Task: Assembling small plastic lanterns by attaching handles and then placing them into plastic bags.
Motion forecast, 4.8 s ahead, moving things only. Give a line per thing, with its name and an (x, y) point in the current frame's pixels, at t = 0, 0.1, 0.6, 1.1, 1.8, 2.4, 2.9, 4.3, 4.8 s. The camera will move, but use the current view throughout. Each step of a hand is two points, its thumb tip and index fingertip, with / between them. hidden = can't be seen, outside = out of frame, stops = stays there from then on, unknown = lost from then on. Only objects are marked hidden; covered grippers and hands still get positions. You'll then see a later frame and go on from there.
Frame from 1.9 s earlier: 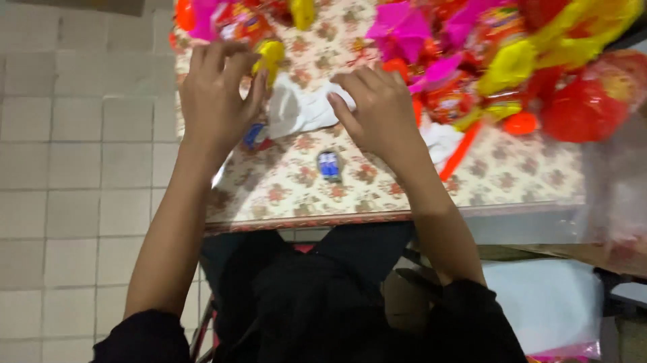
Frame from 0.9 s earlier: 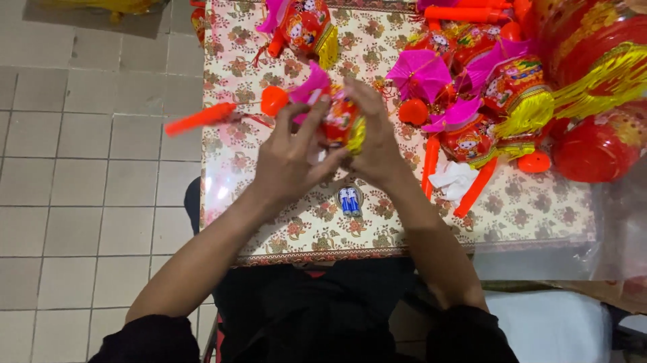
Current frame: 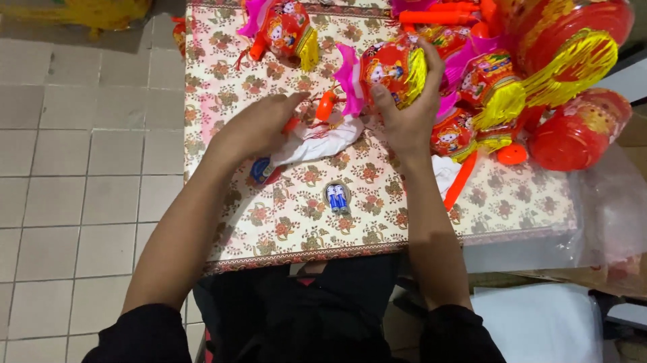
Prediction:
small red lantern with pink canopy and yellow tassel: (387, 73) (389, 74) (393, 77) (368, 86) (384, 89) (372, 94) (382, 102) stops
orange tube lantern handle: (287, 125) (247, 107) (276, 94) (270, 113) (286, 113) (289, 119) (308, 126) (325, 131) (331, 135)
orange handle cap: hidden hidden hidden (284, 102) (307, 84) (313, 90) (340, 123) (350, 136) (359, 137)
left hand: (282, 140)/(305, 100) (271, 125)/(303, 86) (294, 87)/(302, 64) (312, 113)/(296, 95) (295, 86)/(310, 80) (305, 103)/(324, 82) (329, 136)/(323, 123) (338, 135)/(332, 125) (345, 141)/(339, 118)
right hand: (376, 83)/(424, 40) (384, 79)/(424, 45) (398, 72)/(435, 50) (357, 87)/(396, 59) (378, 89)/(402, 66) (375, 94)/(387, 81) (344, 124)/(349, 106) (349, 132)/(352, 131) (349, 138)/(358, 127)

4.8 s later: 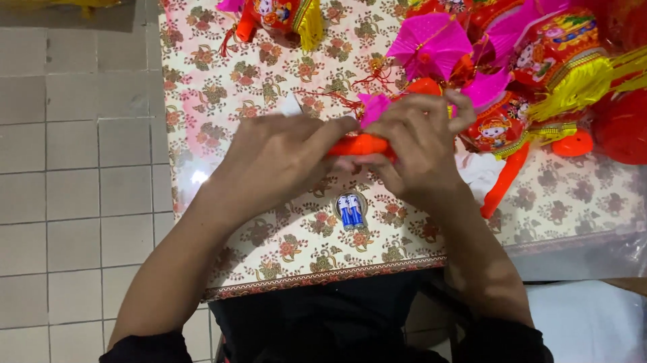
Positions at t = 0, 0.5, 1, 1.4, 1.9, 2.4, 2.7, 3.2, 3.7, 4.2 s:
orange tube lantern handle: (339, 146) (340, 144) (335, 145) (334, 153) (333, 151) (329, 155) (319, 155) (328, 171) (330, 180) (332, 181)
orange handle cap: (376, 144) (383, 148) (383, 153) (376, 165) (376, 167) (368, 170) (366, 177) (371, 169) (366, 190) (367, 214)
left hand: (356, 159)/(348, 125) (336, 135)/(339, 131) (349, 151)/(346, 133) (357, 164)/(339, 143) (353, 160)/(344, 136) (356, 182)/(342, 141) (339, 160)/(330, 163) (333, 188)/(359, 164) (334, 196)/(353, 182) (341, 201)/(357, 180)
right hand: (362, 145)/(374, 130) (358, 155)/(378, 130) (357, 156)/(379, 128) (357, 150)/(369, 140) (361, 146)/(365, 149) (356, 146)/(358, 153) (349, 154)/(355, 154) (348, 151)/(359, 130) (352, 199)/(337, 141) (356, 249)/(349, 209)

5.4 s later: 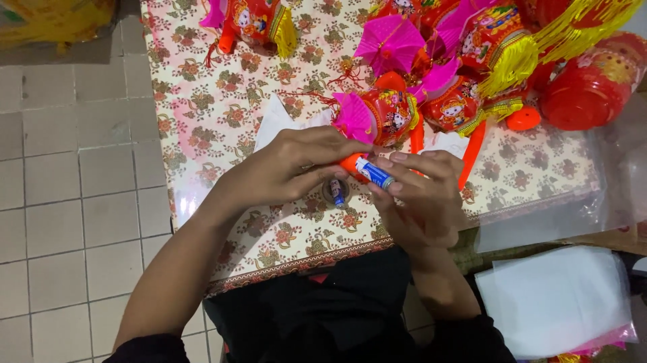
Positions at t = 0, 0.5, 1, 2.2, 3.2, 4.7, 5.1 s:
orange tube lantern handle: (348, 161) (348, 172) (350, 178) (356, 173) (349, 154) (350, 158) (348, 161)
orange handle cap: hidden hidden hidden hidden (369, 176) (383, 157) (379, 161)
blue and white AA battery: (338, 192) (338, 192) (338, 192) (376, 190) (361, 153) (371, 156) hidden
left hand: (346, 175)/(370, 144) (346, 174)/(371, 162) (339, 169)/(370, 170) (353, 181)/(376, 163) (343, 163)/(371, 136) (355, 163)/(372, 144) (349, 159)/(366, 147)
right hand: (372, 181)/(389, 188) (359, 186)/(370, 190) (346, 219)/(343, 193) (372, 203)/(386, 210) (374, 184)/(377, 167) (386, 164)/(382, 155) (382, 167)/(378, 160)

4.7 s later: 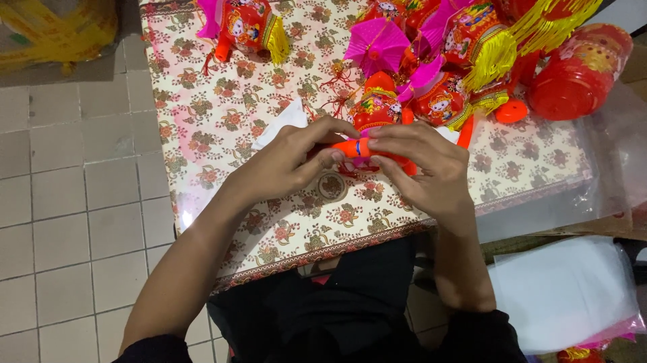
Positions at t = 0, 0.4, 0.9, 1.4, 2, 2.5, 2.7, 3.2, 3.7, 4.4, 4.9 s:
orange tube lantern handle: (339, 150) (337, 153) (337, 155) (322, 152) (302, 125) (315, 116) (311, 117) (306, 106) (311, 109) stops
orange handle cap: (369, 147) (365, 151) (362, 155) (348, 148) (332, 119) (358, 109) (359, 113) (367, 104) (365, 108) (362, 104) (367, 100)
left hand: (344, 155)/(360, 137) (339, 152)/(355, 140) (340, 163)/(362, 132) (320, 145)/(345, 119) (313, 132)/(310, 116) (316, 117)/(313, 98) (280, 91)/(297, 92) (302, 107)/(285, 66) (284, 91)/(275, 40) (296, 98)/(300, 59) (317, 114)/(308, 65)
right hand: (373, 154)/(368, 146) (369, 157)/(365, 150) (362, 159)/(354, 152) (347, 154)/(342, 151) (331, 113)/(329, 112) (363, 111)/(357, 95) (367, 113)/(361, 100) (377, 106)/(369, 91) (375, 111)/(368, 94) (371, 109)/(365, 91) (375, 102)/(368, 87)

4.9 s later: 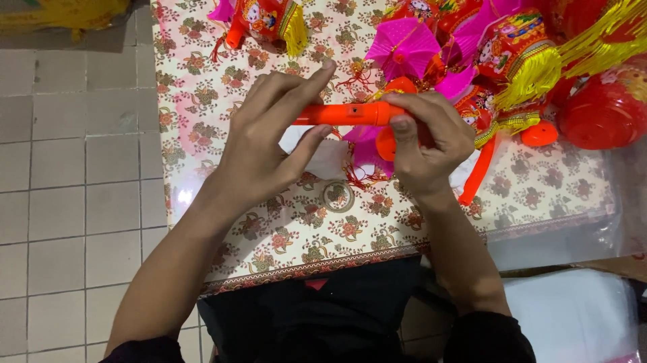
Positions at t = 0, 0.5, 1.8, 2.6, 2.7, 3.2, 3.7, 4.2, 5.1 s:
small red lantern with pink canopy and yellow tassel: (390, 101) (390, 101) (371, 100) (358, 107) (359, 108) (359, 108) (378, 95) (373, 102) (386, 104)
orange tube lantern handle: (329, 114) (329, 122) (299, 76) (285, 70) (288, 71) (290, 70) (269, 68) (265, 83) (321, 128)
orange handle cap: (388, 113) (380, 119) (310, 32) (300, 35) (303, 39) (299, 48) (292, 46) (292, 76) (359, 128)
left hand: (330, 122)/(326, 69) (332, 124)/(328, 114) (300, 90)/(312, 64) (283, 91)/(302, 82) (287, 90)/(302, 86) (288, 79)/(300, 94) (276, 83)/(273, 47) (272, 90)/(262, 77) (337, 124)/(340, 115)
right hand: (398, 118)/(391, 97) (384, 119)/(383, 105) (353, 121)/(405, 44) (377, 118)/(394, 67) (376, 117)/(390, 72) (379, 117)/(393, 69) (367, 119)/(419, 35) (350, 131)/(370, 64) (347, 145)/(357, 118)

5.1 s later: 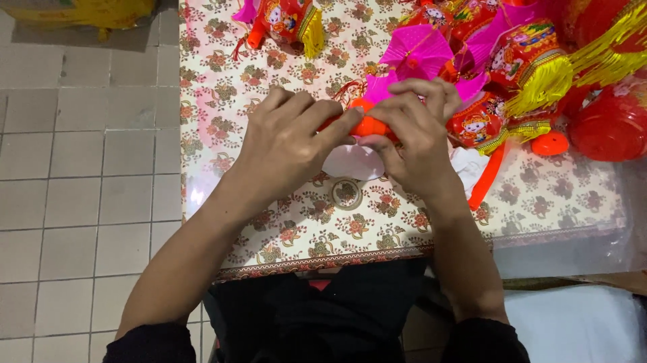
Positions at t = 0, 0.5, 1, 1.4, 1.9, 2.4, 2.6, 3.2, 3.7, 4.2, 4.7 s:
orange tube lantern handle: (336, 123) (345, 135) (339, 133) (332, 133) (323, 135) (330, 137) (336, 137) (338, 134) (336, 134) (335, 121) (317, 108)
orange handle cap: (372, 125) (370, 137) (377, 133) (378, 133) (373, 135) (370, 138) (366, 138) (366, 135) (358, 136) (367, 125) (314, 161)
blue and white AA battery: hidden hidden hidden hidden hidden hidden hidden hidden hidden (341, 122) (327, 103)
left hand: (351, 120)/(355, 111) (351, 140)/(351, 126) (357, 144)/(339, 123) (343, 132)/(327, 119) (348, 173)/(324, 116) (347, 159)/(336, 124) (349, 152)/(325, 138) (347, 141)/(334, 129) (346, 142)/(339, 130) (333, 126)/(346, 114) (322, 110)/(330, 92)
right hand: (360, 141)/(370, 116) (352, 142)/(365, 126) (361, 145)/(369, 119) (364, 148)/(374, 122) (357, 151)/(368, 123) (355, 149)/(365, 125) (350, 150)/(363, 126) (354, 141)/(361, 119) (344, 140)/(351, 121) (365, 126)/(370, 109) (353, 126)/(351, 96)

